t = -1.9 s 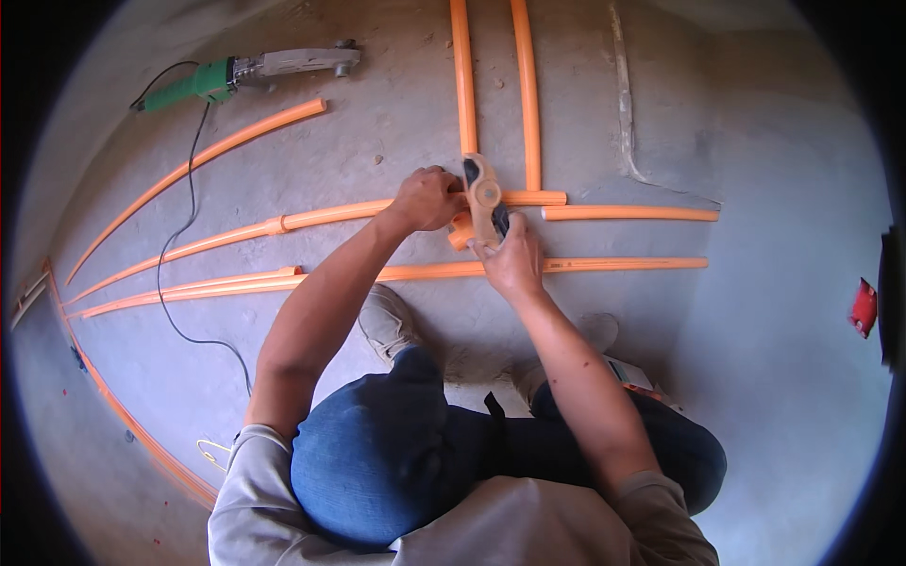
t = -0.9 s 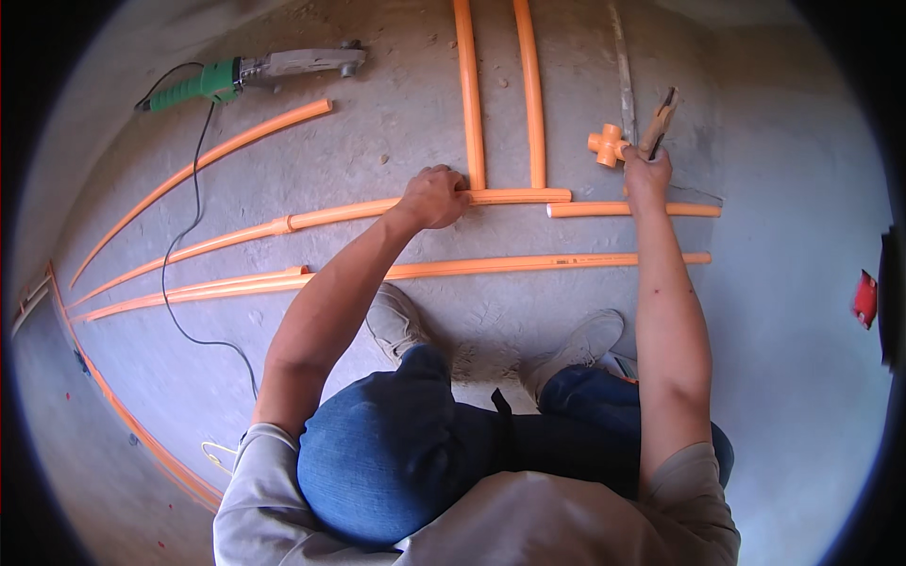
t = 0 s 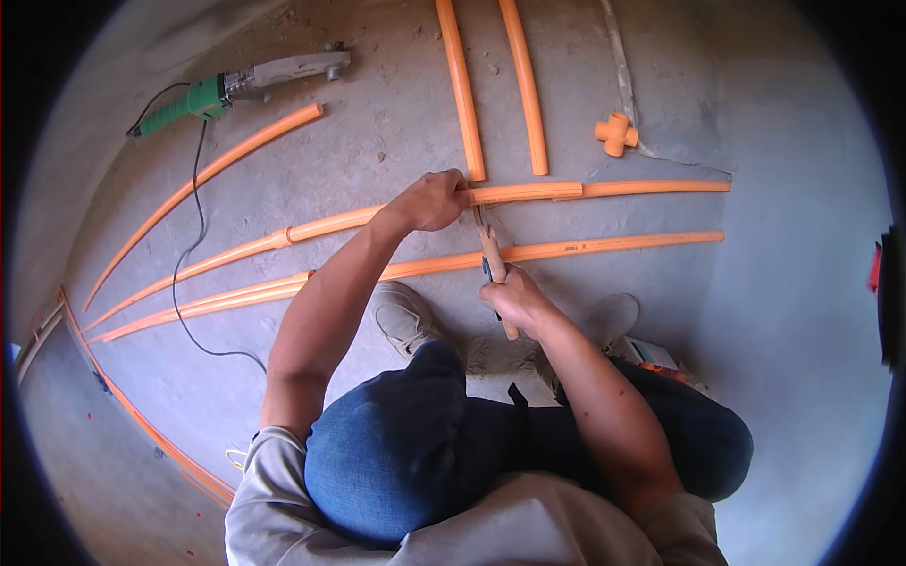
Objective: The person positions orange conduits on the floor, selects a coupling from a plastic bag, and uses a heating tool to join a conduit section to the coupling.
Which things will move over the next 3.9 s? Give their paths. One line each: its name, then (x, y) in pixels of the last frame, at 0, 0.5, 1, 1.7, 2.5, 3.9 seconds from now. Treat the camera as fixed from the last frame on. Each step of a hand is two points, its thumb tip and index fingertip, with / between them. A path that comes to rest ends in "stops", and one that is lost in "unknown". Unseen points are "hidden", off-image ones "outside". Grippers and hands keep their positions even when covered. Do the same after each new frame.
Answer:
pipe cutter with orange and black handles: (493, 262) (484, 254) (482, 250) (491, 246) (487, 247) (561, 174)
left hand: (470, 193)/(458, 191) (467, 194)/(456, 188) (468, 196)/(454, 190) (473, 192)/(458, 189) (471, 193)/(458, 189) (469, 197)/(467, 174)
right hand: (481, 289)/(490, 285) (468, 275)/(476, 269) (467, 268)/(478, 262) (468, 276)/(475, 263) (473, 274)/(478, 265) (539, 207)/(562, 184)

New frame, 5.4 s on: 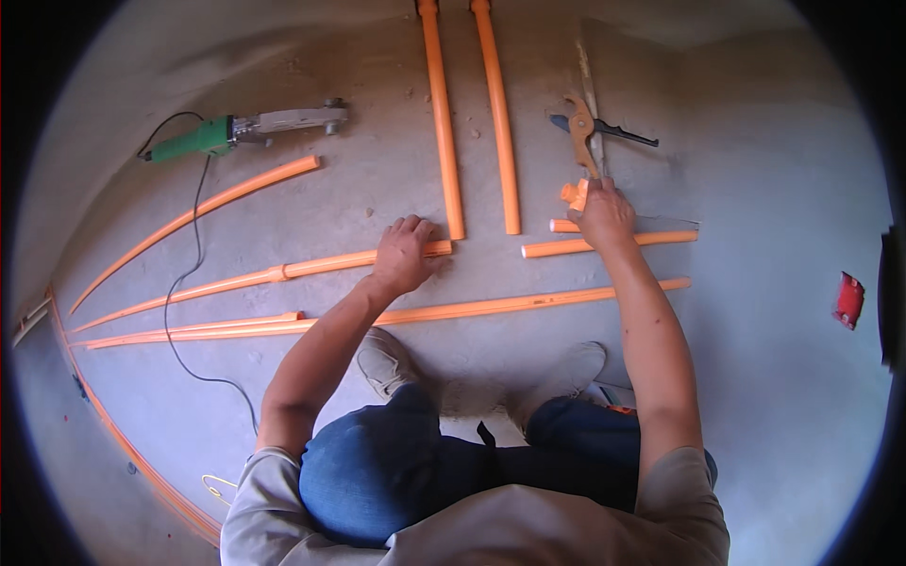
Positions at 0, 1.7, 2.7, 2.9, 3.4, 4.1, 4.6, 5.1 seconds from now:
orange cross pipe fitting: (576, 195) (482, 261) (488, 263) (481, 265) (493, 255) (503, 250) stops
long orange pipe with sleeve coupling: (279, 272) (277, 274) (278, 274) (275, 275) (288, 261) (294, 260) (295, 265) (288, 270)
left hand: (439, 255)/(431, 226) (413, 261)/(413, 233) (408, 257)/(412, 238) (408, 255)/(410, 236) (417, 239)/(422, 226) (419, 239)/(422, 230) (414, 244)/(418, 233) (422, 257)/(417, 239)
right hand: (570, 207)/(586, 185) (471, 261)/(481, 244) (474, 264)/(484, 247) (471, 267)/(481, 251) (476, 264)/(483, 243) (489, 255)/(492, 241) stops

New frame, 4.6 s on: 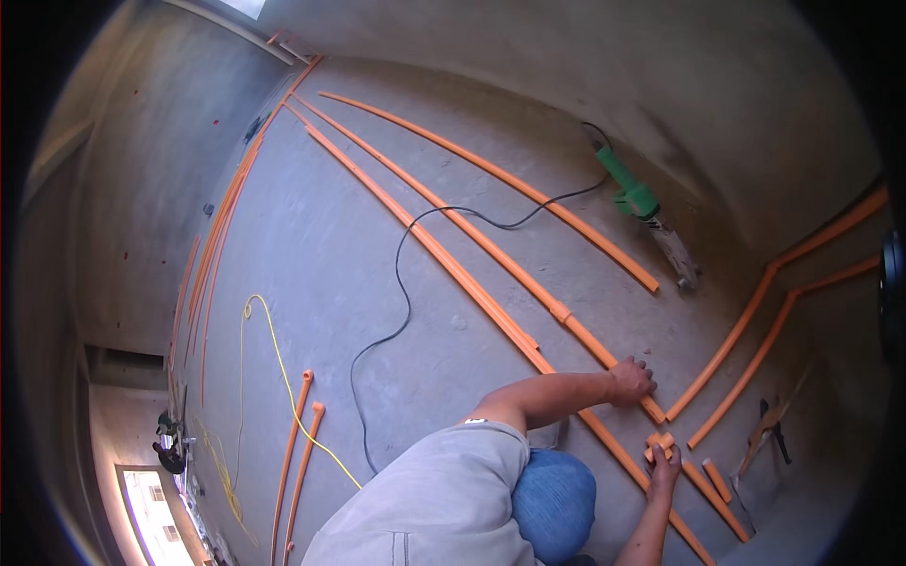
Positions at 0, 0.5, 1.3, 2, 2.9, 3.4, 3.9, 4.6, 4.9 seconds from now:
short orange pipe piece: (716, 480) (716, 480) (716, 480) (716, 480) (716, 480) (718, 476) (662, 449) (658, 449) (702, 410)
green-handled pipe heating tool: (648, 215) (648, 215) (648, 215) (648, 215) (619, 234) (602, 283) (592, 314) (596, 343) (592, 349)
left hand: (635, 390)/(642, 386) (635, 403)/(641, 390) (630, 390)/(639, 387) (602, 173)/(620, 157) (567, 214)/(570, 209) (586, 340)/(584, 334) (598, 364)/(594, 358) (609, 377)/(609, 377) (606, 379)/(605, 380)
right hand: (657, 440)/(663, 435) (658, 441)/(664, 433) (654, 435)/(659, 433) (650, 443)/(661, 437) (648, 441)/(668, 446) (711, 468)/(716, 460) (657, 422)/(664, 421) (659, 423)/(666, 423) (715, 380)/(710, 388)

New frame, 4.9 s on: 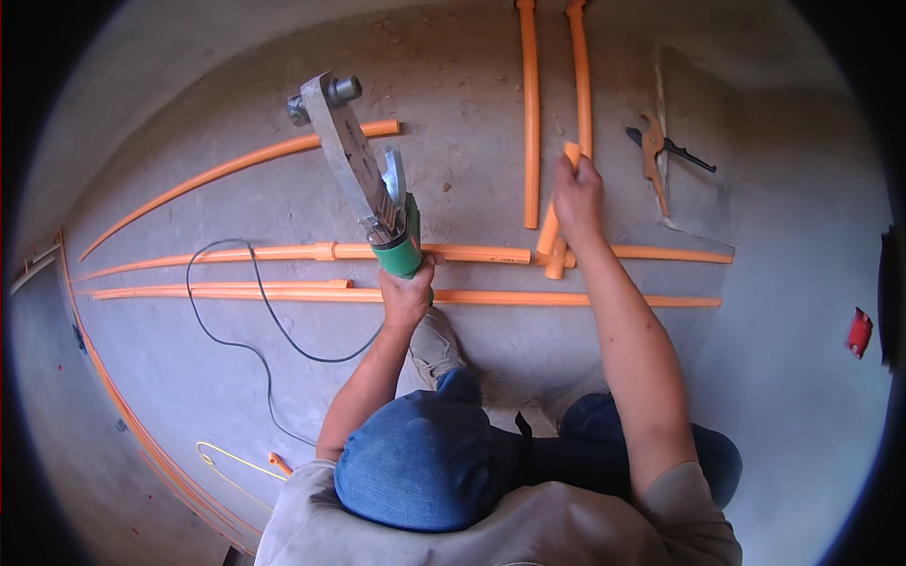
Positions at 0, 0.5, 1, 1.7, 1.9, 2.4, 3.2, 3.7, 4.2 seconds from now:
orange cross pipe fitting: (556, 260) (556, 260) (556, 260) (550, 258) (562, 250) (658, 163) (647, 229) (638, 238) (620, 266)
short orange pipe piece: (558, 202) (448, 227) (468, 224) stops
green-handled pipe heating tool: (392, 241) (394, 248) (396, 225) (385, 250) (392, 264) (456, 291) (545, 347) (546, 341) (533, 335)
left hand: (429, 255)/(431, 256) (430, 257)/(433, 254) (432, 248)/(436, 248) (416, 281)/(418, 281) (428, 301)/(424, 309) (455, 351)/(439, 372) (551, 414)/(541, 433) (557, 407)/(546, 428) (553, 396)/(548, 414)
right hand: (552, 155)/(555, 164) (441, 198)/(459, 196) (578, 219)/(580, 211) (539, 267)/(563, 246) (543, 258)/(567, 237) (657, 150)/(642, 158) (629, 213)/(630, 206) (626, 223)/(626, 213) (611, 262)/(608, 242)

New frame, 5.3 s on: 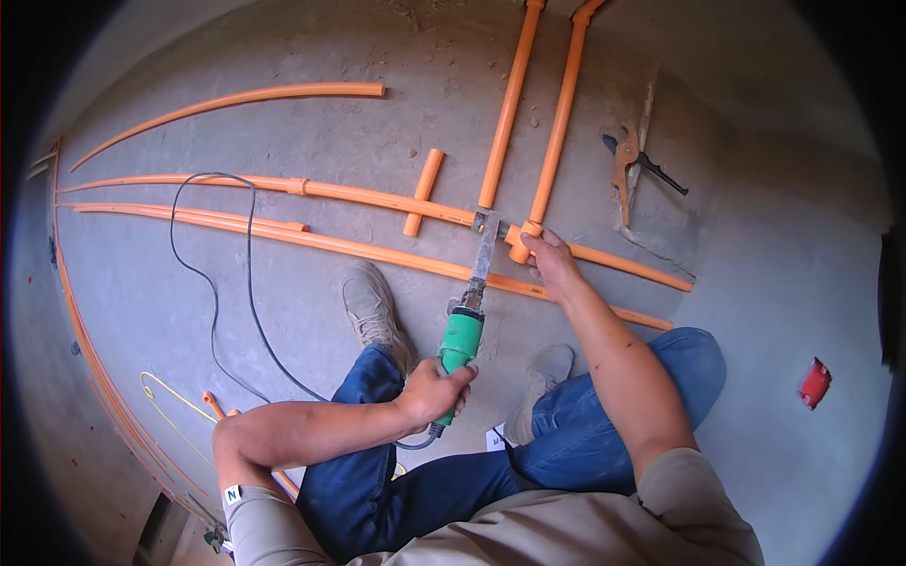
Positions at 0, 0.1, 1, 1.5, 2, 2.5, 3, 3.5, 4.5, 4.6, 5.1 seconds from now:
green-handled pipe heating tool: (467, 311) (468, 311) (466, 316) (470, 323) (469, 326) (469, 325) (467, 329) stops
left hand: (475, 365)/(467, 380) (476, 365)/(468, 381) (472, 371)/(463, 385) (474, 375)/(465, 389) (473, 379)/(464, 397) (476, 378)/(468, 400) (472, 381)/(464, 400) (468, 384)/(460, 400) (466, 383)/(459, 395) (466, 383)/(460, 392) (470, 377)/(462, 384)

